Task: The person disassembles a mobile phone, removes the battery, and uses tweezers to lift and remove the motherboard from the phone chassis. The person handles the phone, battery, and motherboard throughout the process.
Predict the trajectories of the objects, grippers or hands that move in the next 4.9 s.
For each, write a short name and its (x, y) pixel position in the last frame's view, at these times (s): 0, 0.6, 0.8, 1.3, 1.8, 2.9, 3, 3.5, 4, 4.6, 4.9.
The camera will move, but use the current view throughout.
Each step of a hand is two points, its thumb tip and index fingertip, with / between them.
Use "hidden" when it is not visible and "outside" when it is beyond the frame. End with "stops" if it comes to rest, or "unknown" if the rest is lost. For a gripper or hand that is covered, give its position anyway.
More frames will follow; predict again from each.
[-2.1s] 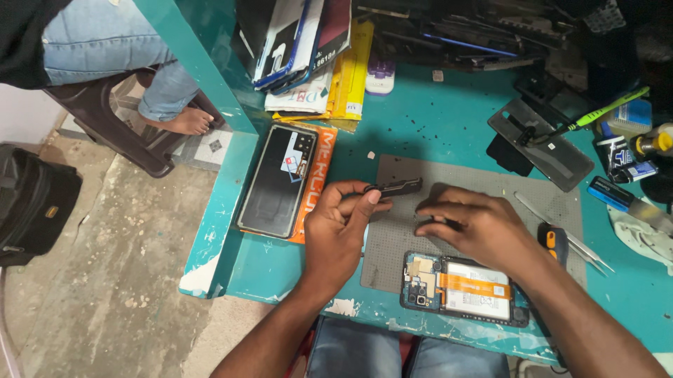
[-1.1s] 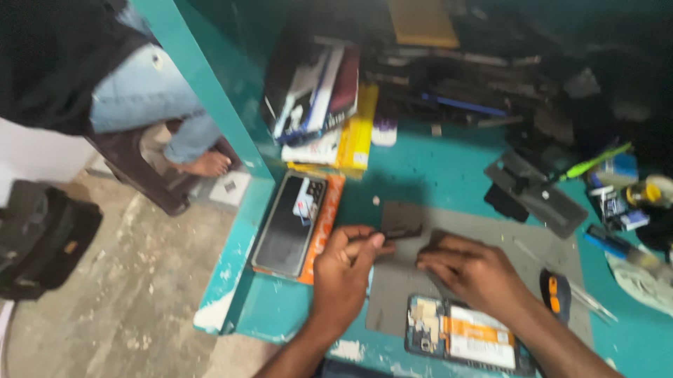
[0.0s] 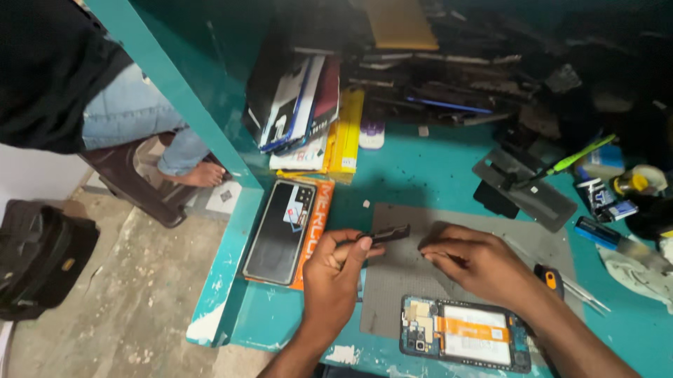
narrow black plastic speaker cover: (387, 234) (388, 234) (388, 234) (388, 234) (387, 233) (385, 234) (385, 234) (385, 237) (389, 242) (396, 245) (395, 246)
black and orange screwdriver: (550, 281) (550, 281) (550, 281) (550, 281) (550, 281) (550, 281) (550, 281) (550, 281) (551, 297) (532, 284) (548, 282)
left hand: (366, 243)/(361, 241) (368, 243)/(367, 242) (369, 241)/(365, 240) (367, 242)/(364, 240) (368, 242)/(367, 240) (364, 242)/(360, 240) (365, 243)/(360, 240) (364, 247)/(359, 240) (370, 250)/(365, 244) (375, 252)/(370, 246) (375, 254)/(371, 247)
right hand: (431, 262)/(424, 252) (418, 267)/(412, 260) (418, 270)/(412, 261) (426, 270)/(405, 257) (425, 277)/(399, 261) (441, 252)/(414, 235) (450, 248)/(424, 228) (532, 252)/(547, 255) (545, 280)/(543, 272) (523, 299)/(520, 280) (537, 286)/(539, 276)

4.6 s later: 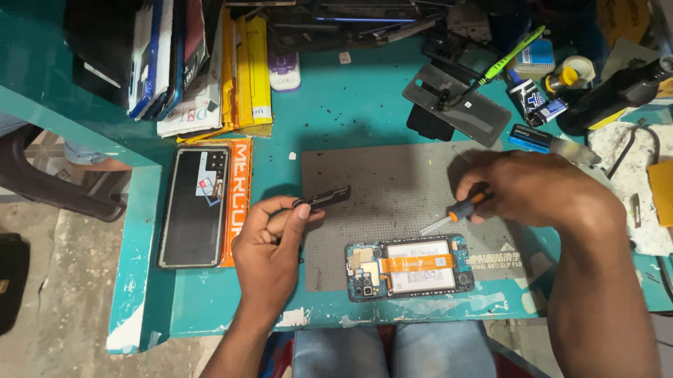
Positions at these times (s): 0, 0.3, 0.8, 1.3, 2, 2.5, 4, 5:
narrow black plastic speaker cover: (326, 197) (326, 199) (327, 201) (331, 201) (188, 208) (259, 225) (228, 208) (297, 235)
wide black motherboard cover: hidden hidden hidden hidden (281, 244) (281, 244) (259, 214) (280, 230)
black and orange screwdriver: (463, 209) (478, 204) (448, 203) stops
left hand: (304, 211)/(299, 205) (305, 214)/(301, 206) (305, 214)/(301, 207) (307, 212)/(307, 198) (191, 235)/(182, 222) (254, 253)/(260, 243) (241, 210)/(259, 196) (296, 255)/(307, 235)
right hand: (468, 218)/(466, 199) (480, 202)/(483, 190) (474, 172)/(434, 120) (419, 179)/(413, 152) (388, 190)/(383, 172) (407, 178)/(407, 168) (412, 175)/(418, 163) (423, 181)/(408, 162)

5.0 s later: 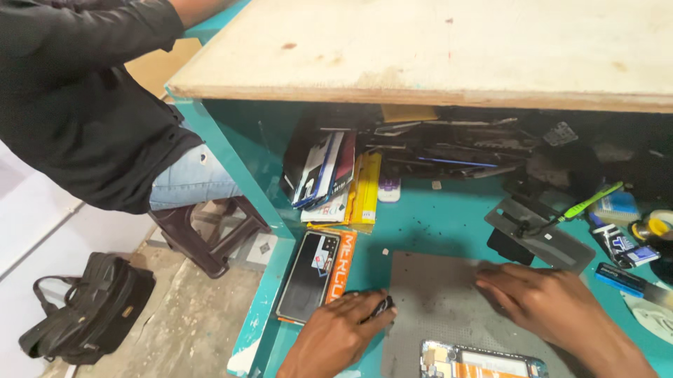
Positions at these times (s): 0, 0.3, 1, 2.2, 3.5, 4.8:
narrow black plastic speaker cover: (381, 308) (377, 296) stops
wide black motherboard cover: (367, 300) (376, 284) stops
left hand: (372, 327)/(386, 311) (369, 317)/(383, 300) (375, 320)/(384, 296) (430, 372)/(432, 334) outside/(443, 347) outside/(444, 346)
right hand: (491, 294)/(479, 275) (490, 298)/(483, 279) (488, 295)/(483, 277) outside/(493, 348) outside/(470, 348) (474, 371)/(464, 337)

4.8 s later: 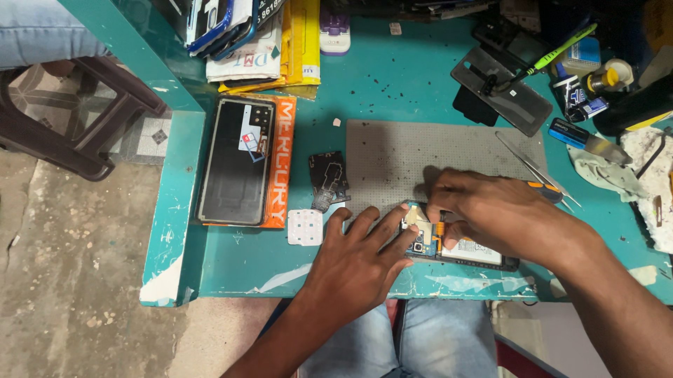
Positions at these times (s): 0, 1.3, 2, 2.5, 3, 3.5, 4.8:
left hand: (410, 266)/(413, 229) (419, 264)/(410, 222) (418, 263)/(413, 227) (417, 261)/(415, 227) (438, 273)/(433, 222) (441, 279)/(459, 231) (422, 265)/(416, 219)
right hand: (442, 247)/(431, 215) (445, 235)/(421, 210) (462, 241)/(464, 225) (500, 261)/(501, 223) (478, 265)/(483, 226) (482, 253)/(487, 224) (530, 222)/(574, 195)

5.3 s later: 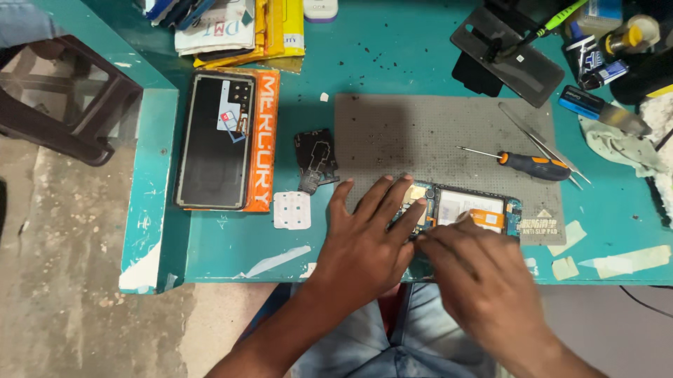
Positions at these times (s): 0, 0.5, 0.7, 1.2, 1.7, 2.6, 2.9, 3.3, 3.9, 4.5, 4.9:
opened smartphone with orange flex cable: (461, 213) (454, 212) (452, 208) (441, 210) (438, 211) (455, 216) stops
left hand: (418, 245)/(417, 204) (425, 244)/(419, 200) (425, 245)/(419, 201) (428, 244)/(421, 203) (425, 243)/(421, 205) (421, 247)/(424, 215) (422, 247)/(424, 222) (417, 244)/(426, 232) (420, 247)/(422, 235) (418, 241)/(416, 226) (420, 247)/(422, 215)
right hand: (446, 269)/(429, 241) (470, 236)/(471, 221) (444, 232)/(441, 218) (436, 229)/(437, 211) (435, 227)/(434, 216) (479, 243)/(488, 190) (479, 236)/(483, 200) (479, 234)/(480, 210) (498, 220)/(510, 209) (522, 204)/(526, 195) (522, 212)/(524, 196)

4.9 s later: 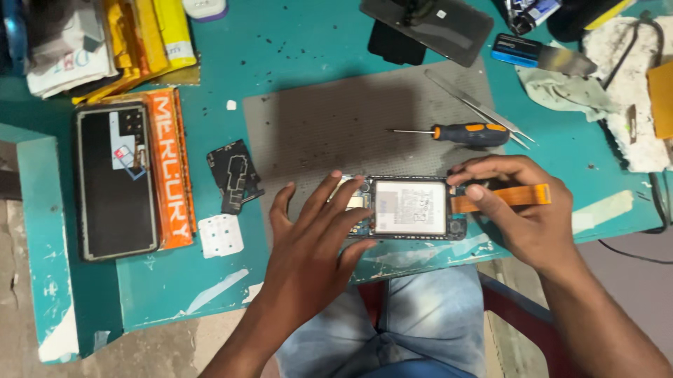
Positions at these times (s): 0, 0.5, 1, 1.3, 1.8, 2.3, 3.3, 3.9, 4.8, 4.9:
opened smartphone with orange flex cable: (402, 208) (401, 206) (406, 210) (403, 211) (403, 213) (415, 218) (363, 226) (365, 230) stops
black and orange screwdriver: (462, 133) (462, 133) (462, 133) (462, 133) (462, 133) (462, 133) (461, 132) (505, 100) (543, 112) (543, 112)
metal tweezers: (478, 107) (478, 107) (478, 107) (478, 107) (478, 107) (478, 107) (478, 107) (499, 74) hidden hidden
left hand: (370, 246)/(365, 213) (369, 243)/(362, 206) (365, 246)/(356, 206) (357, 247)/(349, 205) (363, 251)/(350, 203) (364, 254)/(355, 197) (327, 220)/(344, 188) (330, 222)/(354, 197) (343, 225)/(359, 197) (344, 225)/(358, 196)
right hand: (473, 189)/(473, 171) (473, 185)/(470, 173) (445, 225)/(449, 207) (440, 239)/(443, 201) (430, 256)/(431, 178) (433, 253)/(456, 200) (463, 174)/(482, 137) (512, 132)/(525, 109) (382, 70)/(396, 37) (378, 69)/(390, 30)

